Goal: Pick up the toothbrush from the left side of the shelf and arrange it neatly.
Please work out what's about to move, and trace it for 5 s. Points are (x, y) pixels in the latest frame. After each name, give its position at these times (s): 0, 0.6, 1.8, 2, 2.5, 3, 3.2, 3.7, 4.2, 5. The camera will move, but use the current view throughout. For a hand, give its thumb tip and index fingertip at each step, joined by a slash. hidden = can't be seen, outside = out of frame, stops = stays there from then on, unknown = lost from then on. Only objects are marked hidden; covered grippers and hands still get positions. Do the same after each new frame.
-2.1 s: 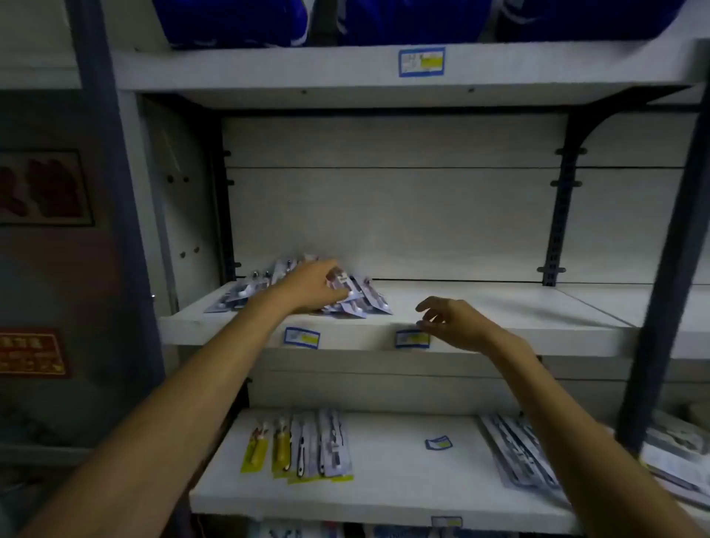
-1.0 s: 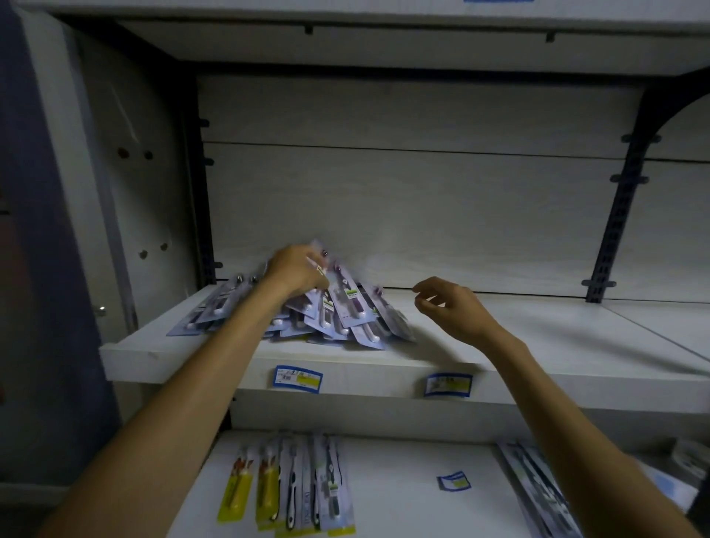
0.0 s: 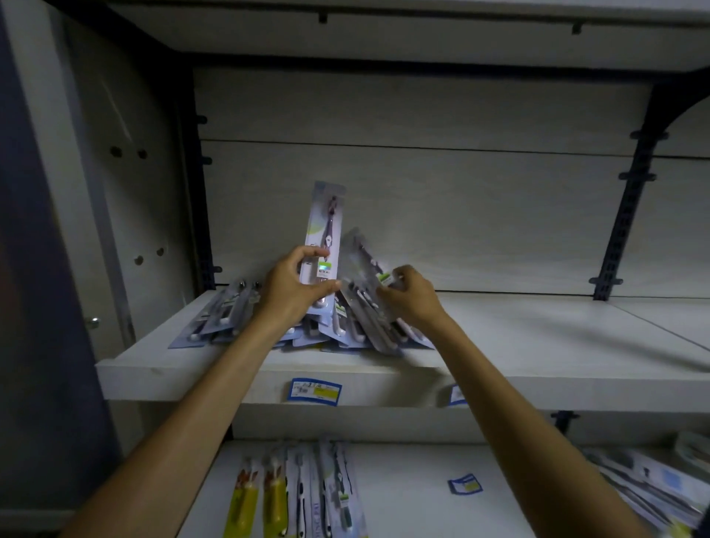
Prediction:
packaged purple toothbrush: (323, 246) (440, 252) (486, 328) stops
packaged purple toothbrush: (374, 272) (520, 277) (534, 308) (519, 314) (506, 323) (516, 328) stops
left hand: (338, 280)/(328, 252) (448, 292)/(447, 261) (506, 323)/(479, 309) (489, 320)/(467, 298) (482, 319)/(462, 296) (474, 325)/(453, 302) (460, 324)/(440, 299) (340, 296)/(329, 276) (291, 303)/(285, 295) (294, 303)/(294, 281)
right hand: (379, 284)/(389, 278) (534, 291)/(538, 275) (564, 313)/(551, 305) (545, 319)/(537, 320) (520, 329)/(512, 318) (545, 328)/(534, 308) (531, 326)/(519, 306) (415, 311)/(411, 294) (367, 298)/(367, 288) (394, 298)/(393, 291)

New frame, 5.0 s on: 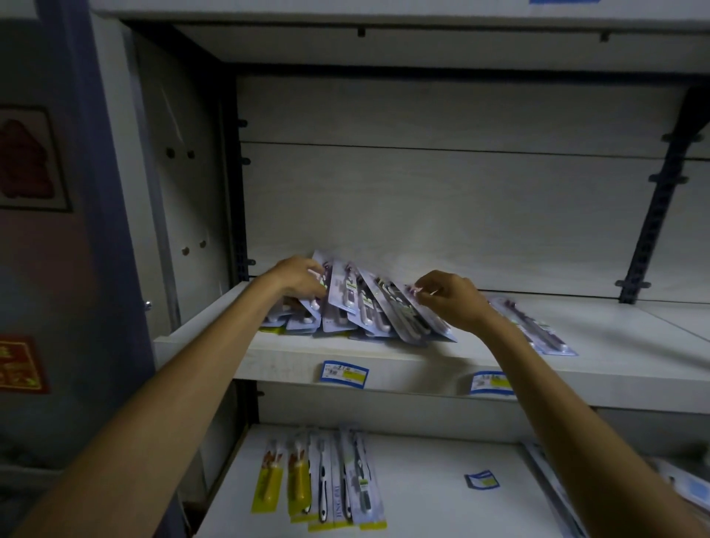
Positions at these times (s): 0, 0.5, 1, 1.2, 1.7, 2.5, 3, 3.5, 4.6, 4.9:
packaged purple toothbrush: (314, 280) (301, 256) (305, 238) (302, 241) (299, 237) (357, 238) (485, 260) (482, 312) (481, 328) (481, 328)
packaged purple toothbrush: (345, 287) (345, 287) (347, 287) (344, 285) (345, 270) (448, 257) (578, 267) (604, 278) (567, 319) (569, 326)
left hand: (325, 294)/(324, 274) (314, 278)/(315, 255) (306, 287)/(314, 250) (303, 289)/(309, 253) (302, 284)/(307, 247) (362, 286)/(365, 250) (487, 302)/(488, 268) (496, 325)/(481, 305) (511, 318)/(490, 291) (508, 318)/(488, 291)
right hand: (418, 292)/(417, 286) (422, 291)/(419, 286) (359, 283)/(367, 283) (338, 283)/(358, 300) (347, 261)/(358, 279) (438, 282)/(451, 264) (577, 294)/(583, 274) (604, 299)/(608, 282) (579, 317)/(567, 319) (576, 319)/(561, 313)

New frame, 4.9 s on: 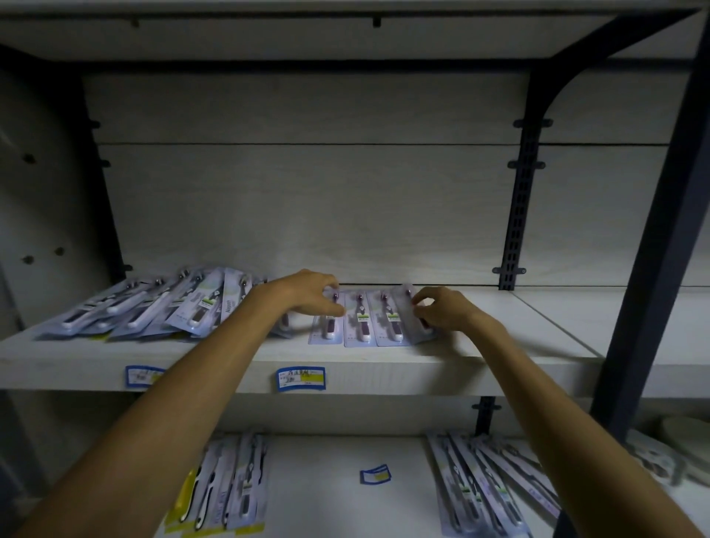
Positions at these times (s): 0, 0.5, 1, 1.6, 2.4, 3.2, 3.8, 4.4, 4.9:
left hand: (344, 310)/(338, 285) (312, 316)/(307, 289) (210, 304)/(214, 283) (149, 306)/(162, 280) (101, 292)/(112, 274) (116, 296)/(132, 286) (148, 292)/(162, 273) (186, 289)/(196, 270) (182, 288)/(193, 268)
right hand: (418, 308)/(412, 303) (392, 315)/(393, 293) (303, 305)/(312, 284) (275, 298)/(287, 284) (229, 290)/(235, 281) (219, 282)/(222, 276) (274, 293)/(284, 285) (285, 298)/(299, 311) (284, 295)/(300, 310)

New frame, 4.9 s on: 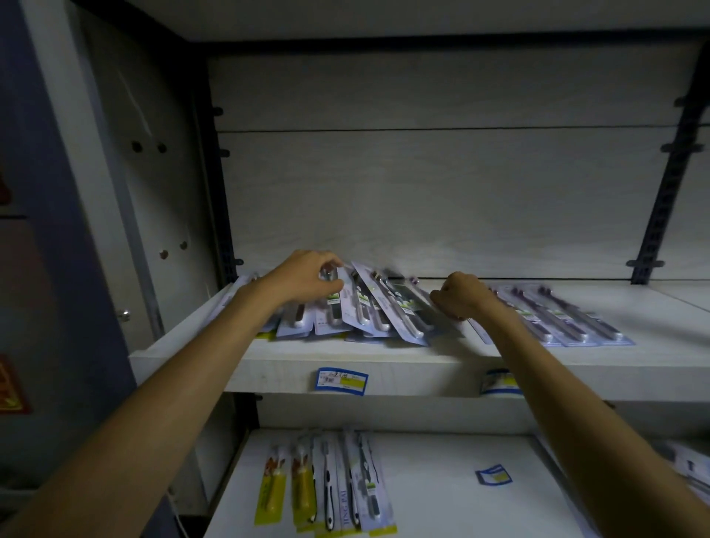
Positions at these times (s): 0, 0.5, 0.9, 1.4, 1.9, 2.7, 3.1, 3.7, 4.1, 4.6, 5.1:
packaged purple toothbrush: (437, 305) (434, 307) (433, 285) (403, 264) (467, 255) (477, 254) (469, 248) (456, 252) (431, 254) (392, 251) (377, 247)
left hand: (342, 284)/(343, 263) (329, 285)/(329, 265) (302, 283)/(305, 265) (281, 279)/(285, 263) (374, 291)/(367, 270) (361, 289)/(362, 284) (391, 300)/(383, 281) (324, 290)/(317, 274) (350, 299)/(337, 285) (266, 301)/(266, 302) (220, 300)/(227, 298)
right hand: (432, 291)/(446, 306) (434, 302)/(450, 316) (434, 277)/(440, 286) (416, 274)/(420, 265) (469, 277)/(471, 259) (476, 274)/(476, 259) (467, 266)/(469, 251) (457, 265)/(457, 252) (434, 267)/(435, 255) (397, 267)/(399, 252) (389, 262)/(389, 248)

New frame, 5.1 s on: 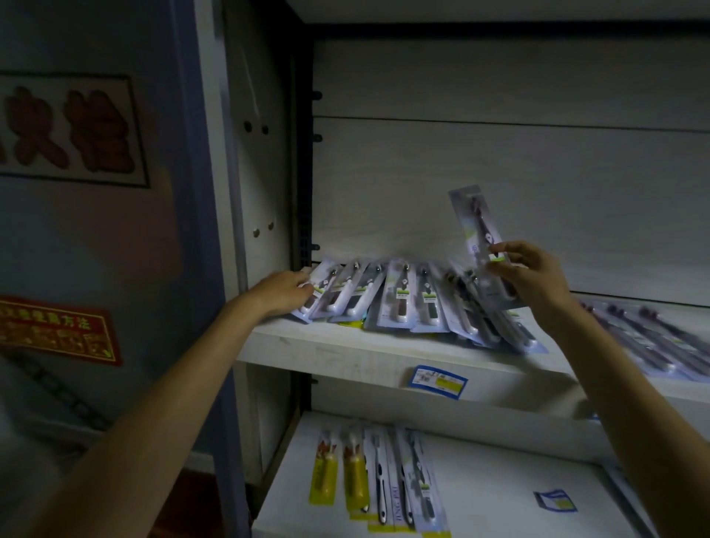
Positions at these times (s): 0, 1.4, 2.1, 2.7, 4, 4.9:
packaged purple toothbrush: (487, 247) (484, 248) (476, 248) (472, 248) (496, 252) (517, 253)
packaged purple toothbrush: hidden hidden (317, 287) (300, 294) (304, 282) (401, 226)
left hand: (310, 284)/(313, 282) (329, 272)/(333, 257) (350, 301)/(333, 290) (306, 294)/(316, 296) (303, 302)/(305, 276) (400, 273)/(395, 233)
right hand: (489, 264)/(490, 249) (489, 265)/(489, 251) (481, 264)/(481, 249) (476, 264)/(476, 249) (498, 268)/(499, 254) (518, 269)/(517, 256)

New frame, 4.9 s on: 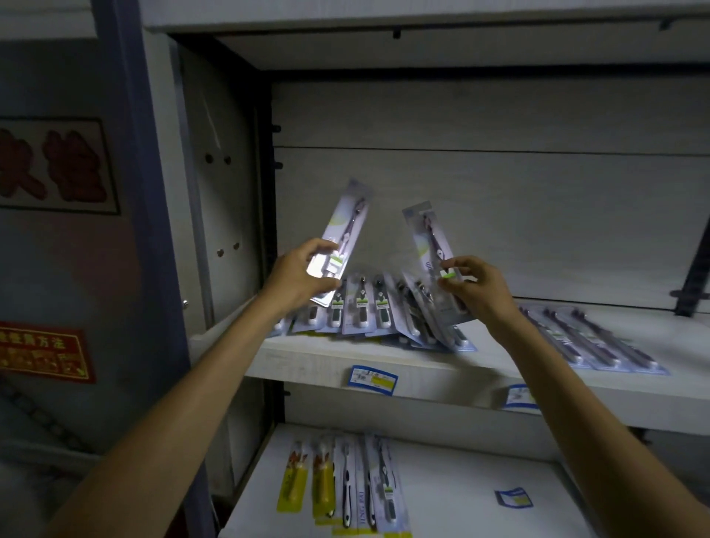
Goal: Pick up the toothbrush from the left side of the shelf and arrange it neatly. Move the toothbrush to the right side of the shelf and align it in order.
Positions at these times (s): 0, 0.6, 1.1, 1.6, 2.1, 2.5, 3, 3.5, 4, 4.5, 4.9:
packaged purple toothbrush: (438, 263) (500, 267) (634, 280) (702, 299) (651, 334) (660, 342) (657, 349) stops
packaged purple toothbrush: (339, 243) (413, 245) (527, 260) (566, 271) (543, 264) (529, 279) (497, 314) (496, 327) (485, 339) stops
left hand: (340, 284)/(336, 249) (421, 291)/(409, 260) (536, 306)/(523, 274) (582, 311)/(563, 279) (559, 301)/(540, 273) (545, 310)/(529, 281) (519, 328)/(497, 305) (519, 323)/(496, 298) (593, 329)/(567, 288) (544, 328)/(524, 293) (428, 306)/(420, 279)
right hand: (442, 277)/(442, 266) (502, 286)/(507, 273) (627, 308)/(639, 293) (698, 312)/(695, 302) (656, 327)/(648, 335) (654, 326)/(650, 318) (676, 302)/(661, 295) (674, 312)/(659, 302) (651, 329)/(638, 304) (614, 333)/(604, 307) (512, 320)/(509, 299)

